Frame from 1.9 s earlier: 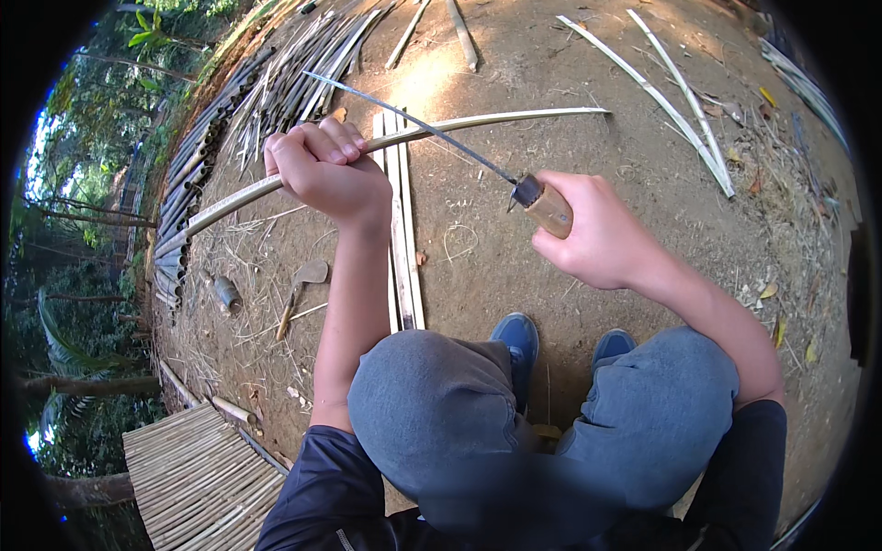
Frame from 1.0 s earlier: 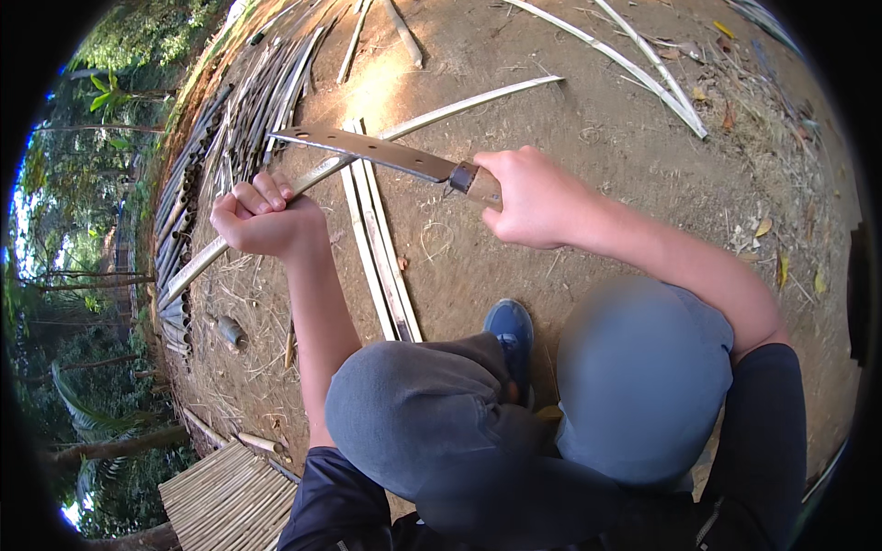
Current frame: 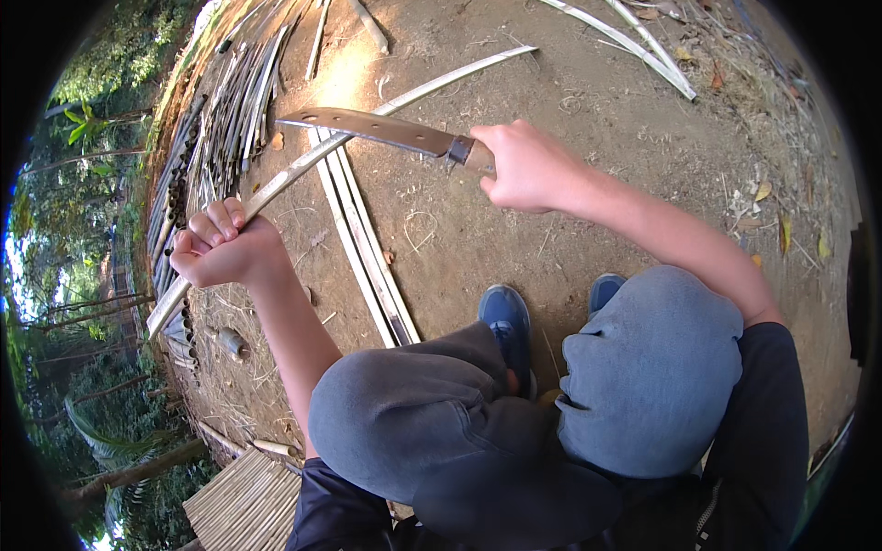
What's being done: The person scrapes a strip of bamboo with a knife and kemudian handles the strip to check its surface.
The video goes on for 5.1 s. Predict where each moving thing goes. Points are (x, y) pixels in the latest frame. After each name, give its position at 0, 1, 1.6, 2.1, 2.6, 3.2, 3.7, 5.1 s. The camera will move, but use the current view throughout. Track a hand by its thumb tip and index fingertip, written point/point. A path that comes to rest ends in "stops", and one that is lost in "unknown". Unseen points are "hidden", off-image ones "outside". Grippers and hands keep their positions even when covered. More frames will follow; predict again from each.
long split bamboo strip: (303, 164) (322, 119) (326, 125) (344, 115) (344, 108) (364, 119) (345, 128) (346, 134)
large knife with wooden handle and holes in the blade: (425, 139) (476, 113) (467, 103) (523, 77) (569, 81) (574, 108) (536, 115) (521, 93)
left hand: (182, 233)/(205, 251) (136, 250)/(187, 214) (170, 200)/(196, 225) (178, 203)/(199, 226) (157, 211)/(192, 201) (249, 150)/(305, 146) (184, 177)/(220, 193) (206, 190)/(228, 201)
right hand: (501, 172)/(497, 160) (520, 166)/(517, 150) (520, 142)/(522, 139) (537, 117)/(538, 114) (570, 107)/(573, 113) (572, 144)/(580, 146) (561, 152)/(562, 150) (539, 127)/(539, 124)

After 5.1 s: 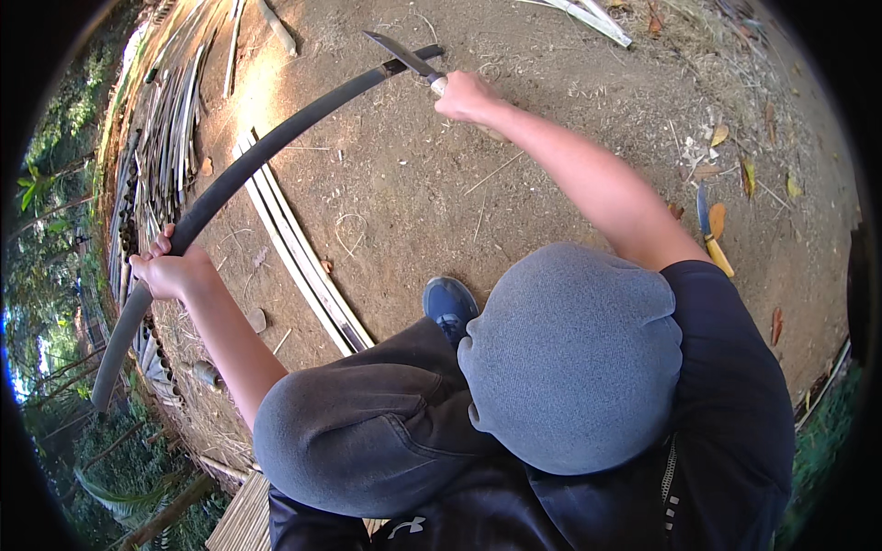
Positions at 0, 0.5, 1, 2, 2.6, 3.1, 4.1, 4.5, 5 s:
long split bamboo strip: (248, 164) (250, 162) (246, 167) (245, 182) (255, 183) (252, 185) (254, 179) (243, 193) (220, 209)
large knife with wooden handle and holes in the blade: (427, 73) (459, 68) (433, 72) (434, 114) (450, 123) (453, 131) (502, 118) (500, 116) (414, 128)
left hand: (132, 259)/(152, 265) (134, 254)/(152, 266) (137, 256)/(153, 273) (103, 301)/(128, 280) (112, 296)/(131, 285) (109, 304)/(125, 293) (111, 300)/(126, 289) (116, 301)/(130, 287) (109, 314)/(128, 294)
right hand: (453, 104)/(453, 101) (477, 97)/(477, 97) (464, 103)/(465, 102) (471, 160)/(480, 153) (475, 171)/(478, 167) (484, 175)/(487, 169) (520, 151)/(522, 150) (505, 158)/(512, 157) (463, 178)/(469, 163)

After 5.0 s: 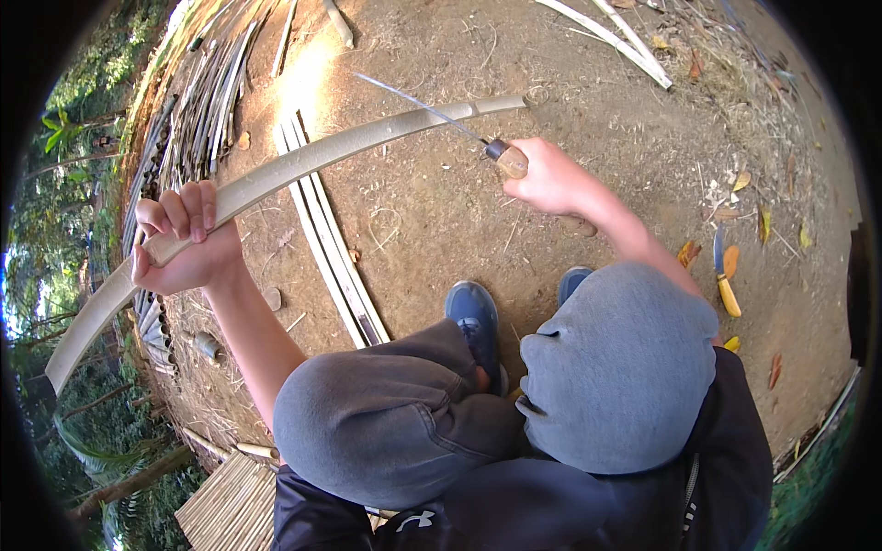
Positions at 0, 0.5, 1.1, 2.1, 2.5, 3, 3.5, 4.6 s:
long split bamboo strip: (278, 172) (289, 169) (295, 168) (298, 162) (299, 163) (302, 161) (300, 160) (311, 147)
large knife with wooden handle and holes in the blade: (471, 135) (478, 125) (473, 130) (510, 127) (513, 124) (525, 132) (549, 136) (542, 126)
left hand: (139, 250)/(164, 235) (141, 247)/(163, 234) (142, 244)/(164, 231) (143, 242)/(163, 232) (144, 240)/(162, 231) (147, 241)/(163, 231) (147, 234)/(165, 228) (119, 244)/(164, 224)
right hand: (509, 188)/(516, 176) (512, 174)/(518, 169) (518, 170)/(518, 168) (528, 172)/(531, 168) (533, 163)/(536, 164) (544, 169)/(544, 169) (554, 173)/(559, 172) (544, 165)/(546, 162)

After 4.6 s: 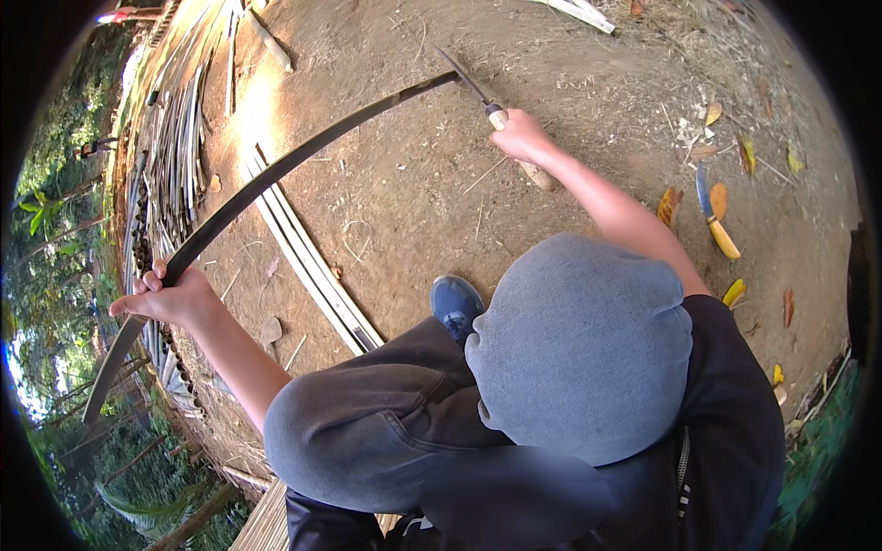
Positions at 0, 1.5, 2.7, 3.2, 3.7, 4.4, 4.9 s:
large knife with wooden handle and holes in the blade: (485, 102) (472, 113) (423, 131) (415, 118) (422, 113) (455, 94) (456, 104)
left hand: (111, 321)/(144, 293) (132, 286)/(153, 298) stops
right hand: (497, 141)/(498, 138) (498, 147)/(496, 144) (461, 170)/(462, 165) (453, 161)/(451, 155) (452, 154)/(451, 149) (479, 139)/(479, 138) (487, 136)/(489, 133)

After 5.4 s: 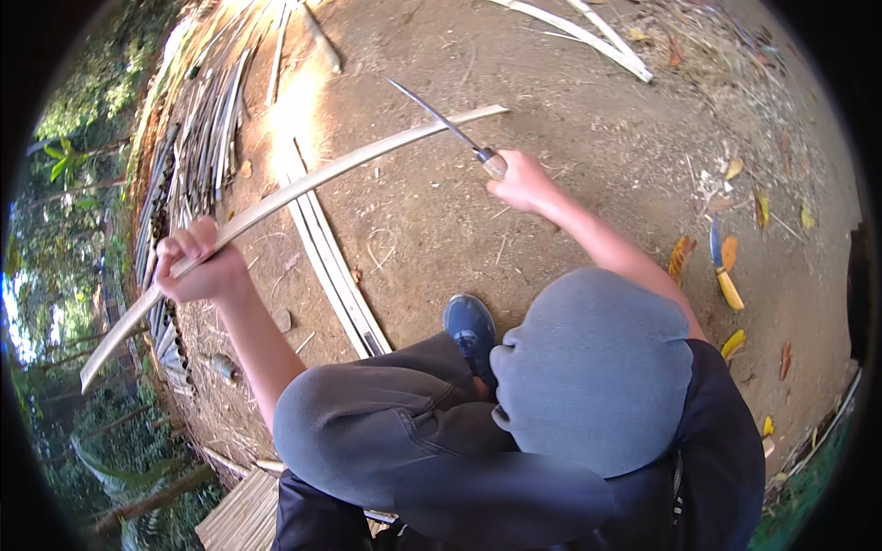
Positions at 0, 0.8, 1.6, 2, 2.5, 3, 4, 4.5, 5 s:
long split bamboo strip: (278, 200) (254, 215) (272, 201) (266, 200) (201, 227) (199, 221) (191, 233) (205, 190) (248, 15)
large knife with wooden handle and holes in the blade: (467, 142) (445, 174) (481, 147) (538, 133) (552, 199) (541, 235) stops
left hand: (165, 252)/(179, 260) (166, 257)/(178, 251) (167, 255)/(177, 249) (169, 254)/(179, 247) (141, 264)/(170, 203) (155, 227)/(188, 197) (156, 237)/(180, 222) (125, 290)/(170, 181) (168, 191)/(190, 175)
right hand: (496, 184)/(502, 178) (486, 217)/(490, 202) (512, 188)/(515, 185) (544, 168)/(543, 169) (556, 240)/(572, 230) (578, 180)/(595, 165) unknown

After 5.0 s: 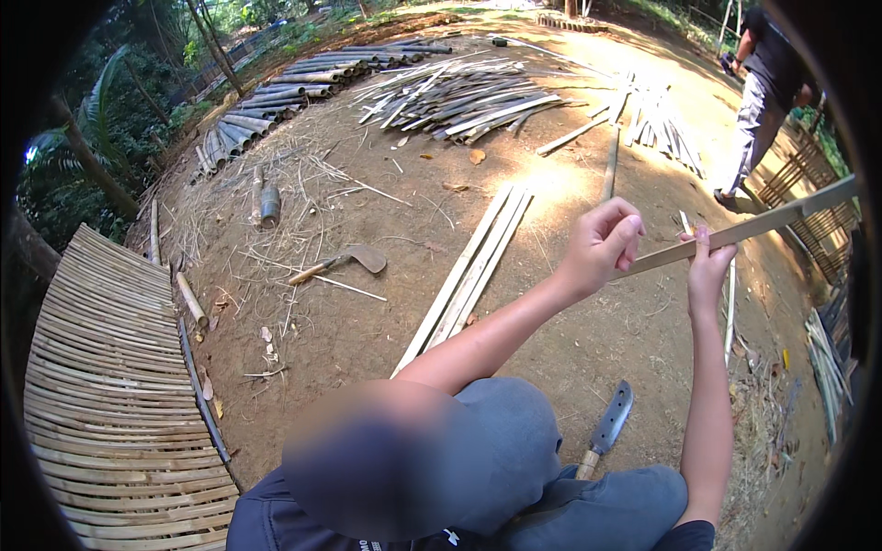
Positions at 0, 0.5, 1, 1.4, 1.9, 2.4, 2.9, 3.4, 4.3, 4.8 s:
long split bamboo strip: (717, 240) (662, 250) (615, 247) (578, 237) (598, 234) (588, 246) (569, 231) (571, 234) (554, 225) (554, 225)
large knife with wooden handle and holes in the blade: (605, 433) (605, 433) (605, 433) (605, 433) (625, 394) (697, 369) (645, 292) (638, 303) (638, 316) (644, 326)
left hand: (635, 221)/(637, 231) (642, 293)/(632, 290) (592, 192)/(599, 207) (569, 190)/(570, 229) (601, 190)/(596, 216) (578, 175)/(575, 216) (563, 169)/(567, 210) (558, 170)/(565, 209) (535, 165)/(542, 196) (535, 165)/(541, 198)
right hand: (700, 227)/(709, 230) (713, 264)/(704, 263) (683, 278)/(663, 271) (612, 431)/(624, 437) (575, 494)/(585, 501) (664, 400)/(674, 401) (629, 355)/(637, 355) (622, 353)/(632, 353) (625, 359)/(628, 361) (631, 366)/(632, 372)

